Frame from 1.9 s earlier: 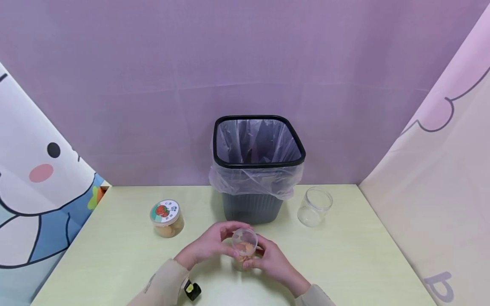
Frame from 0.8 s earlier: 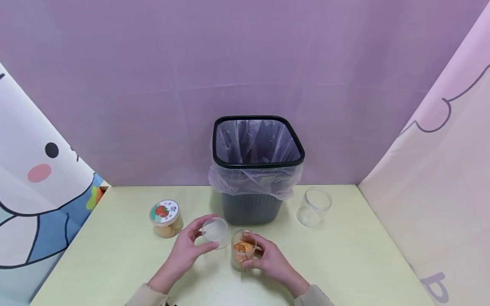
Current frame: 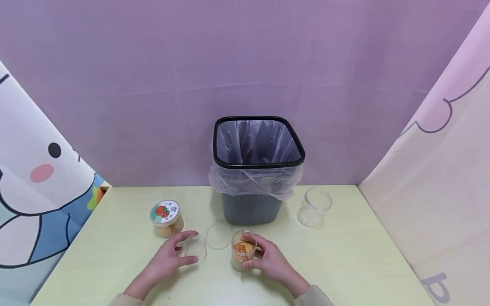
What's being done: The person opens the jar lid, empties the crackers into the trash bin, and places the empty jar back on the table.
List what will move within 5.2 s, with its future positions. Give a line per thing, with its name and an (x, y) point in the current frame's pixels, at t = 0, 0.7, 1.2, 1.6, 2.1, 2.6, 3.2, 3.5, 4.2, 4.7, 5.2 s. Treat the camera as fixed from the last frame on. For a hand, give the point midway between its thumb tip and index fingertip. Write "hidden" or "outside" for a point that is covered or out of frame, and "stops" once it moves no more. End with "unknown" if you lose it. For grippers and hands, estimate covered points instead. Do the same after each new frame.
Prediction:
small clear plastic jar: (243, 251) (244, 251) (243, 251) (243, 251) (243, 251) (243, 251) (241, 250) (248, 243) (302, 207) (322, 172) (319, 150)
orange crackers: (243, 249) (244, 249) (243, 249) (243, 249) (243, 249) (244, 249) (241, 248) (248, 243) (303, 208) (323, 177) (323, 156)
left hand: (196, 245) (196, 248) (195, 224) (199, 199) (214, 172) (225, 160) (224, 148) stops
right hand: (241, 250) (241, 249) (241, 250) (241, 250) (241, 250) (240, 252) (238, 248) (246, 241) (301, 202) (319, 169) (316, 151)

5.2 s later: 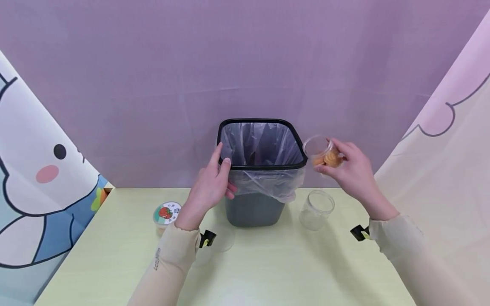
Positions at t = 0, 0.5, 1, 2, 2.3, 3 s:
small clear plastic jar: (323, 153) (318, 144) (317, 140) (313, 139) (312, 137) (309, 138)
orange crackers: (328, 159) (327, 147) (314, 144) (305, 147) (304, 147) (301, 147)
right hand: (320, 154) (318, 144) (314, 141) (310, 138) (307, 135) (305, 136)

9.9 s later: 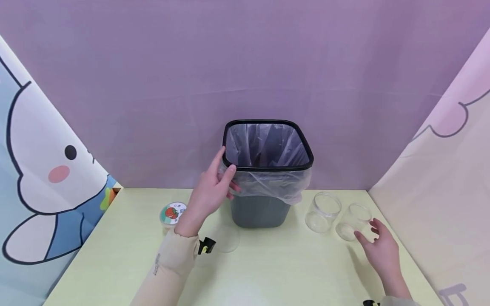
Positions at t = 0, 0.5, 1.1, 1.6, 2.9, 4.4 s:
jar with tomato-label lid: (173, 216) (173, 216) (173, 216) (180, 220) (188, 221) (252, 253)
left hand: (228, 156) (204, 177) (182, 200) (179, 210) (184, 217) (251, 253)
right hand: (365, 226) (363, 238) (336, 247) (315, 249) (300, 246) (257, 255)

